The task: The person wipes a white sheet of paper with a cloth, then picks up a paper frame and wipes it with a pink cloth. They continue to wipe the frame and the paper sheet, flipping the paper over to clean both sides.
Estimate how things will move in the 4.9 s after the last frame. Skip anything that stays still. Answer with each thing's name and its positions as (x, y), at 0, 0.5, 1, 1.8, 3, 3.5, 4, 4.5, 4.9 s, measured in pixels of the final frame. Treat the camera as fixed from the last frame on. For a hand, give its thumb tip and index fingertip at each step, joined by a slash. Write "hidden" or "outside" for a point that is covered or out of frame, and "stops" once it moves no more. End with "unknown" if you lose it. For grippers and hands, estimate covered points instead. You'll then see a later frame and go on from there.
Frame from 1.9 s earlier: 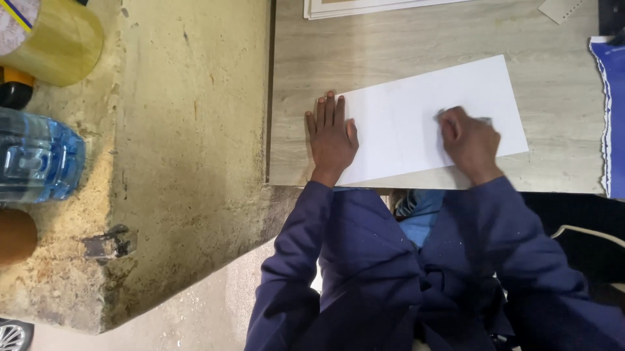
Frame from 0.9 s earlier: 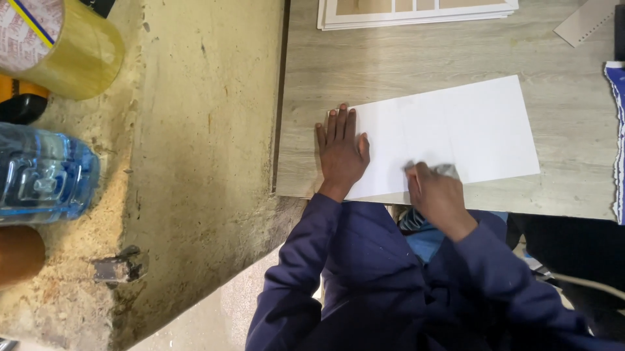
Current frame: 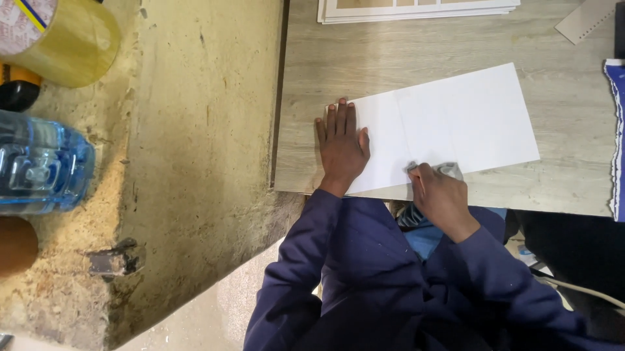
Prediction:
grey cloth: (440, 171) (424, 95) (427, 109) (426, 110) (432, 86) (423, 152) (490, 68) (385, 105) (350, 148)
left hand: (365, 129)/(351, 107) (366, 130)/(351, 106) (367, 130)/(351, 106) (366, 130)/(351, 107) (367, 129)/(352, 106) (362, 128)/(352, 106) (347, 130)/(340, 108) (422, 189)/(427, 188) (439, 184)/(433, 158)
right hand: (416, 178)/(420, 179) (397, 100)/(402, 102) (402, 113)/(406, 117) (406, 125)/(404, 125) (406, 91)/(408, 93) (399, 158)/(402, 165) (489, 70)/(492, 74) (369, 119)/(369, 119) (341, 172)/(339, 170)

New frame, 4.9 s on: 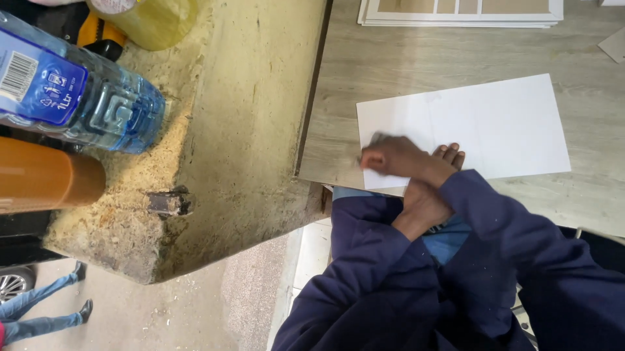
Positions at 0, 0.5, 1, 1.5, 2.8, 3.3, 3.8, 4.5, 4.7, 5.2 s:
grey cloth: (376, 144) (378, 115) (370, 153) (538, 92) (443, 120) (450, 105) (453, 127) (452, 100) (453, 97) (450, 85)
left hand: (461, 188)/(458, 163) (461, 192)/(458, 167) (461, 178)/(460, 157) (382, 134)/(373, 108) (392, 129)/(376, 107) (401, 136)/(396, 112) (412, 128)/(398, 106) stops
right hand: (365, 167)/(363, 165) (364, 141)/(364, 139) (355, 184)/(357, 187) (531, 95)/(534, 99) (422, 135)/(422, 136) (428, 117)/(429, 117) (431, 131)/(434, 137) (427, 102)/(432, 103) (429, 102)/(432, 104) (428, 86)/(434, 89)

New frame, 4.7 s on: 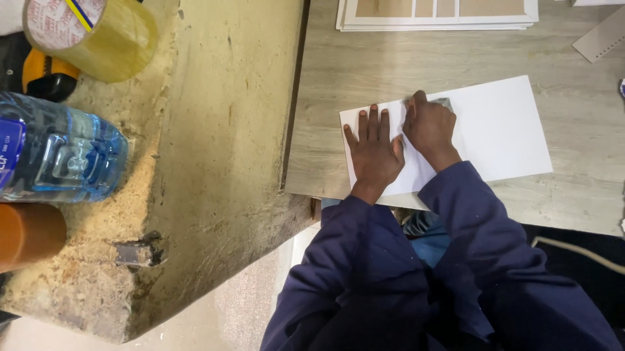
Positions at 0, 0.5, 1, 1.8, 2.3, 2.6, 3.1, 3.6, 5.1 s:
grey cloth: (436, 102) (432, 89) (535, 96) (526, 91) (408, 169) (555, 142) (509, 143) (560, 130) (395, 218)
left hand: (399, 136)/(385, 114) (399, 137)/(384, 114) (397, 137)/(385, 113) (375, 158)/(379, 138) (380, 156)/(377, 136) (394, 169)/(382, 138) (389, 164)/(383, 138) (378, 162)/(376, 139) (374, 210)/(386, 197)
right hand: (412, 108)/(416, 110) (411, 91)/(417, 94) (536, 95)/(542, 98) (525, 94)/(529, 98) (384, 183)/(386, 184) (557, 142)/(567, 148) (479, 140)/(484, 142) (535, 124)/(544, 128) (385, 229)/(389, 209)

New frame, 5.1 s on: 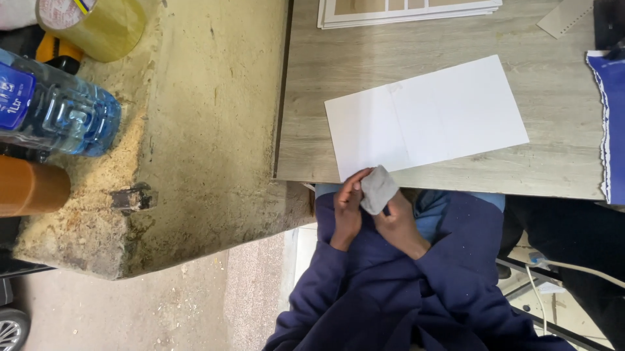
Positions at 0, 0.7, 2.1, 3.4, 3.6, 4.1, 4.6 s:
white paper-covered board: (427, 119) (427, 119) (427, 119) outside (442, 0) outside outside
grey cloth: (377, 189) (459, 132) (335, 155) (319, 144) stops
left hand: (357, 182)/(367, 170) (398, 148)/(392, 128) (328, 165)/(329, 152) (315, 142)/(314, 133) stops
right hand: (368, 200)/(371, 181) (450, 150)/(454, 157) (363, 203)/(372, 158) outside (378, 35)/(361, 25) (351, 28)/(345, 9) (475, 10)/outside

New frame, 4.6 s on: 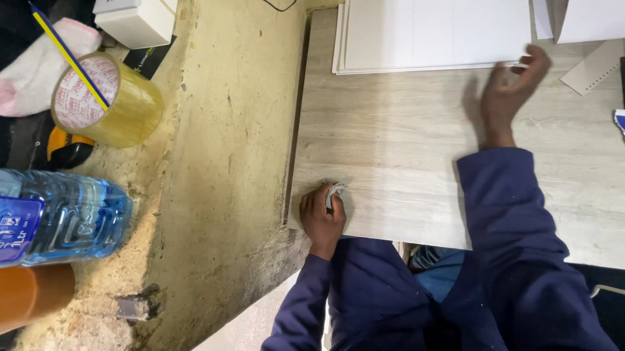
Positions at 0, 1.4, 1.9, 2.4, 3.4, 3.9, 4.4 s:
grey cloth: (335, 193) (334, 194) (334, 192) (322, 190) (610, 316) hidden hidden
foldable paper cover with cardboard panels: (591, 20) (591, 20) (557, 21) (560, 25) (526, 122) (510, 127) (514, 127)
left hand: (333, 195)/(333, 185) (330, 195)/(331, 186) (333, 192)/(333, 183) (321, 189)/(319, 183) (559, 317)/(584, 288) unknown
right hand: (504, 65)/(524, 50) (601, 55)/(591, 52) (545, 47)/(559, 34) (573, 36)/(555, 28) (489, 140)/(486, 125) (486, 141)/(477, 124) (484, 140)/(476, 123)

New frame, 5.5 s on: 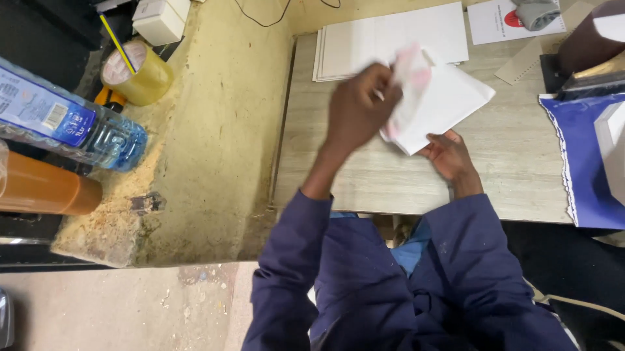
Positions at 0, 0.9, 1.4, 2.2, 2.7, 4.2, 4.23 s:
foldable paper cover with cardboard panels: (436, 101) (363, 182) (367, 183) (373, 168) (382, 156) (378, 171) (379, 174)
white and pink sock: (408, 90) (416, 192) (401, 82) stops
left hand: (400, 90)/(392, 85) (380, 204)/(378, 192) (323, 217)/(328, 226) (341, 197)/(341, 191) (358, 196)/(356, 191) (308, 188)/(309, 188) (308, 193)/(306, 190)
right hand: (427, 133)/(425, 121) (412, 189)/(412, 193) (427, 133)/(446, 117) (401, 182)/(418, 164) (375, 200)/(378, 202) (477, 195)/(473, 192) (480, 197)/(476, 194)

